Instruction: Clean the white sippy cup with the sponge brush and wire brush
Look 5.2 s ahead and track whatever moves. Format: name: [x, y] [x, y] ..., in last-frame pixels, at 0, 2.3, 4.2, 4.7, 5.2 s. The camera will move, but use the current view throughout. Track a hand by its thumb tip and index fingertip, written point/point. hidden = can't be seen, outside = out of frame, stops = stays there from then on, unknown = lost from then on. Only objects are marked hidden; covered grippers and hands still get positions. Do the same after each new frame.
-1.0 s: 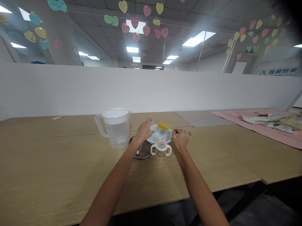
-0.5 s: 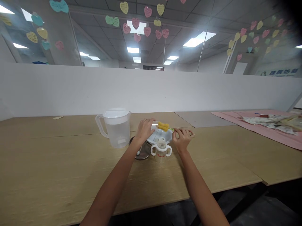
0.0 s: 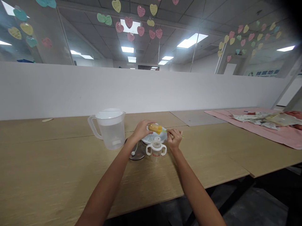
yellow sponge brush with green handle: [159, 129] [167, 121] hidden [163, 134] [161, 135]
clear plastic cup cap: [151, 127] hidden [140, 134] [139, 148] [140, 150]
right hand: [169, 132]/[166, 133] [173, 131]/[172, 127] unknown

